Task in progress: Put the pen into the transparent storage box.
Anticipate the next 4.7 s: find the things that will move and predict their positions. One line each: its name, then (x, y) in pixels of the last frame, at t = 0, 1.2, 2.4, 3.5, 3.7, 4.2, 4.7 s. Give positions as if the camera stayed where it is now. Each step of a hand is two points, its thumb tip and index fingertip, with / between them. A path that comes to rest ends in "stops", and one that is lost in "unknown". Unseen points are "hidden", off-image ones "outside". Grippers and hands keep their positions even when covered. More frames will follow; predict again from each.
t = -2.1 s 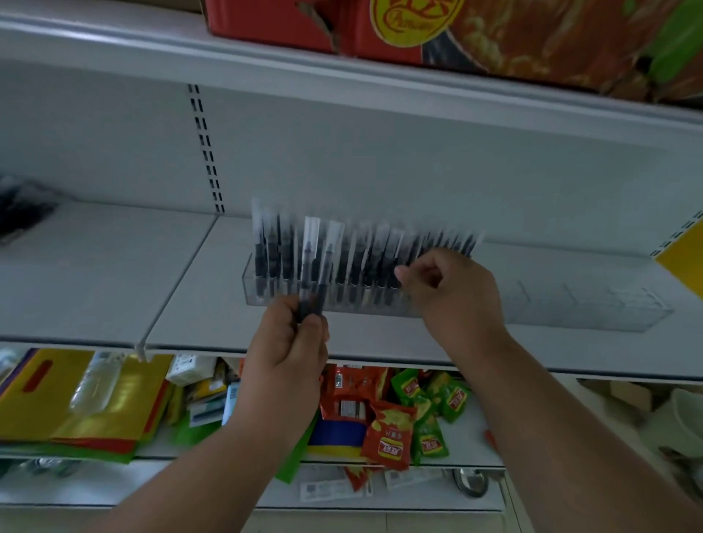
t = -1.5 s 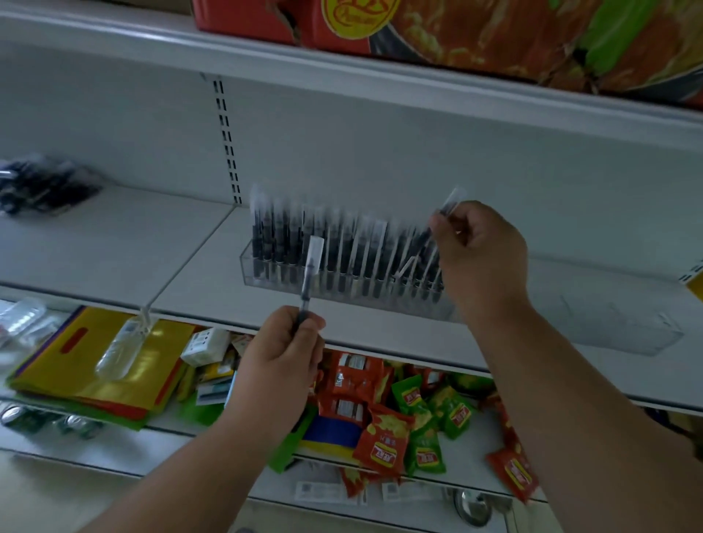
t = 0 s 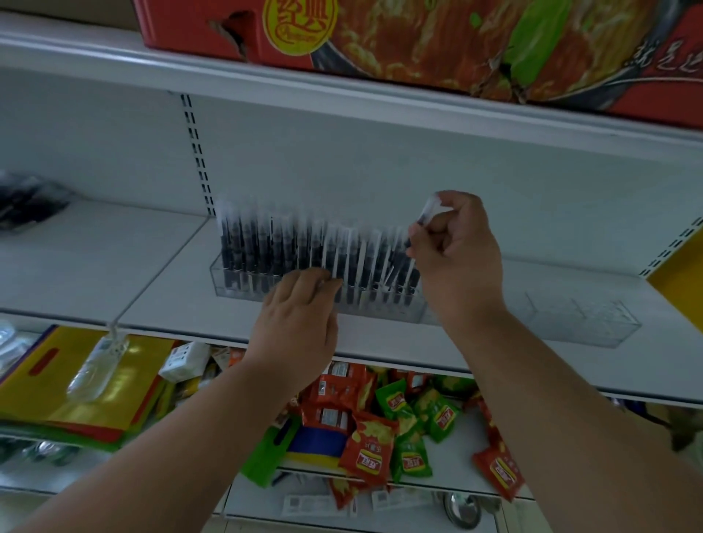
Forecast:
left hand: (328, 312)/(332, 282) (322, 328)/(321, 284) outside outside outside outside outside
right hand: (416, 226)/(430, 206) (364, 284)/(374, 260) outside outside outside outside outside

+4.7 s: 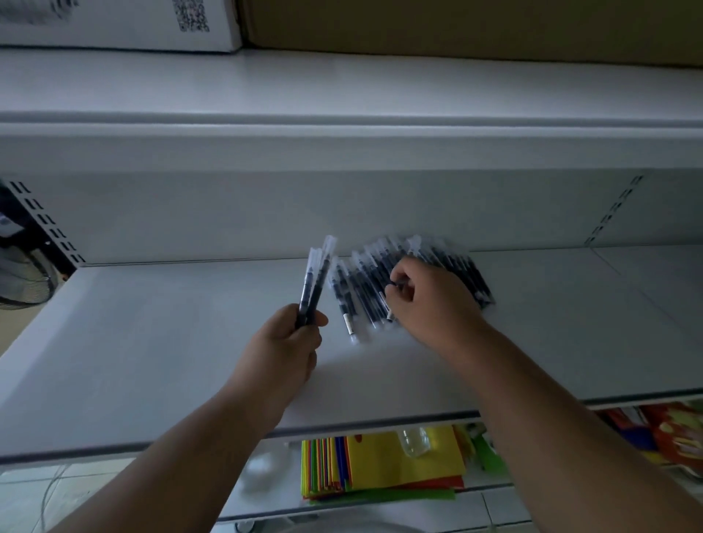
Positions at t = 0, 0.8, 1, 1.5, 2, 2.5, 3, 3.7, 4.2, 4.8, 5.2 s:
black pen with clear cap: (319, 282) (634, 335) outside outside outside outside outside outside outside hidden hidden
black pen with clear cap: (306, 290) (623, 335) outside outside outside outside outside outside outside outside outside
black pen with clear cap: (398, 286) outside outside outside outside outside hidden hidden hidden hidden hidden
left hand: (309, 333)/(324, 324) (613, 366)/(631, 391) outside outside outside outside outside outside outside outside outside
right hand: (390, 286)/(394, 285) outside outside outside outside outside outside outside outside outside outside

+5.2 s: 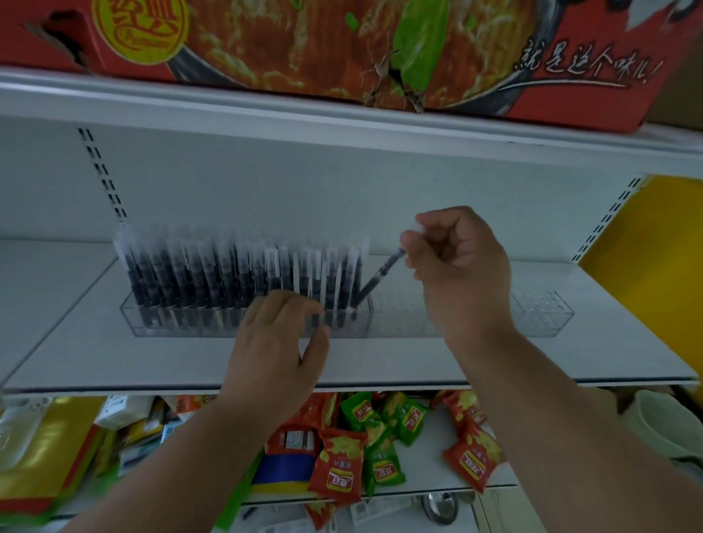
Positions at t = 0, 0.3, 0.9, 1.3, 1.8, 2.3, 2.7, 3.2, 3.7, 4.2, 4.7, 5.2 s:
black pen with clear cap: (383, 271) (367, 278) (357, 293) hidden hidden hidden hidden hidden hidden hidden hidden hidden
left hand: (319, 323)/(319, 313) (319, 337)/(315, 313) (316, 343)/(317, 312) (177, 381)/(177, 359) outside outside outside outside outside outside outside outside
right hand: (405, 235)/(417, 224) (373, 246)/(377, 241) (360, 269)/(369, 243) (216, 299)/(228, 273) outside outside outside outside outside outside outside outside

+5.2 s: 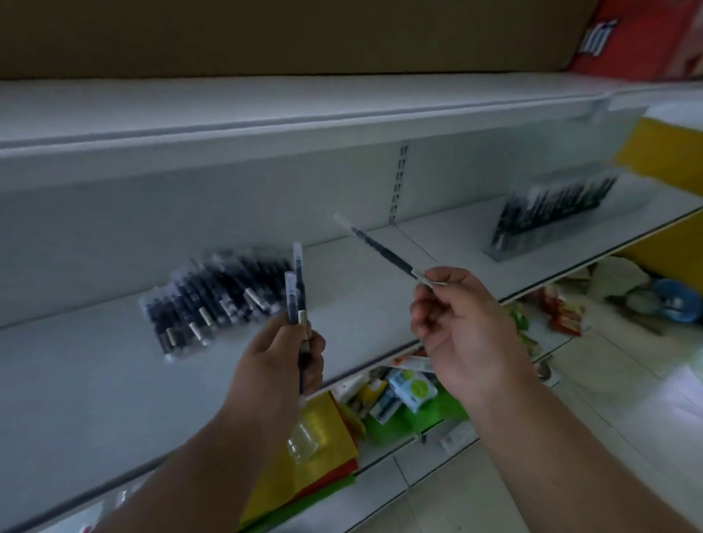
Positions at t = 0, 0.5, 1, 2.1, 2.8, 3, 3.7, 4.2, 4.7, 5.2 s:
black pen with clear cap: (384, 253) outside outside (633, 159) (616, 169) (614, 172) (612, 185) stops
black pen with clear cap: (300, 291) (616, 295) (661, 232) (632, 201) (640, 201) (637, 201) (642, 198) (648, 169) (625, 168) (608, 187)
black pen with clear cap: (292, 306) (608, 303) (652, 238) (635, 212) (645, 214) (641, 214) (645, 209) (651, 206) (638, 210) (631, 209)
left hand: (300, 333)/(304, 341) (609, 333)/(626, 342) (648, 261)/(661, 266) (640, 234)/(655, 232) (652, 231)/(665, 234) (644, 234)/(662, 234) (652, 228)/(662, 232) (656, 219)/(666, 231) (644, 222)/(654, 235) (638, 221)/(646, 234)
right hand: (427, 292)/(428, 279) outside outside (623, 169)/(625, 168) (608, 177)/(611, 176) (608, 181)/(610, 178) (643, 173)/(645, 183) (653, 160)/(653, 166) (630, 160)/(633, 164) (610, 181)/(612, 183)

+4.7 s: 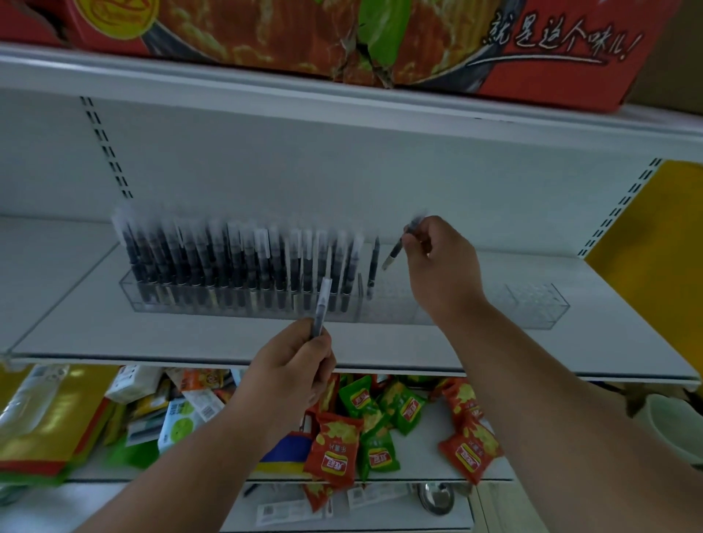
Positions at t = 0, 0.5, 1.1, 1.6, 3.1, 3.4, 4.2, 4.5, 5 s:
black pen with clear cap: (401, 243) (388, 266) stops
black pen with clear cap: (320, 311) (325, 307) (415, 285) (409, 257) hidden hidden hidden hidden hidden
left hand: (320, 335)/(320, 363) (325, 330)/(322, 356) (384, 319)/(384, 321) (377, 342)/(373, 304) outside outside outside outside outside
right hand: (409, 232)/(409, 240) (388, 258)/(396, 262) (444, 253)/(433, 263) (426, 227)/(419, 232) outside outside outside outside outside

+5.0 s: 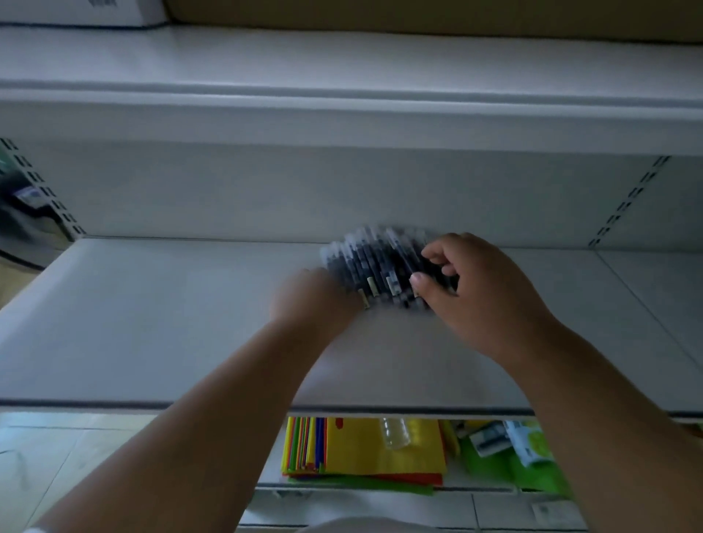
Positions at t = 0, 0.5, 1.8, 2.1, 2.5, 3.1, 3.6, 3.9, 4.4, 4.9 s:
black pen with clear cap: hidden hidden (471, 262) (680, 302) outside outside outside outside outside outside
black pen with clear cap: hidden (338, 257) (367, 264) (505, 282) outside outside outside outside outside outside
left hand: (352, 291)/(325, 296) (334, 276)/(328, 302) (370, 312)/(378, 329) (501, 331)/(517, 350) outside outside outside outside outside outside
right hand: (415, 277)/(422, 255) (427, 275)/(435, 260) (471, 291)/(473, 293) (632, 342)/(654, 316) outside outside outside outside outside outside

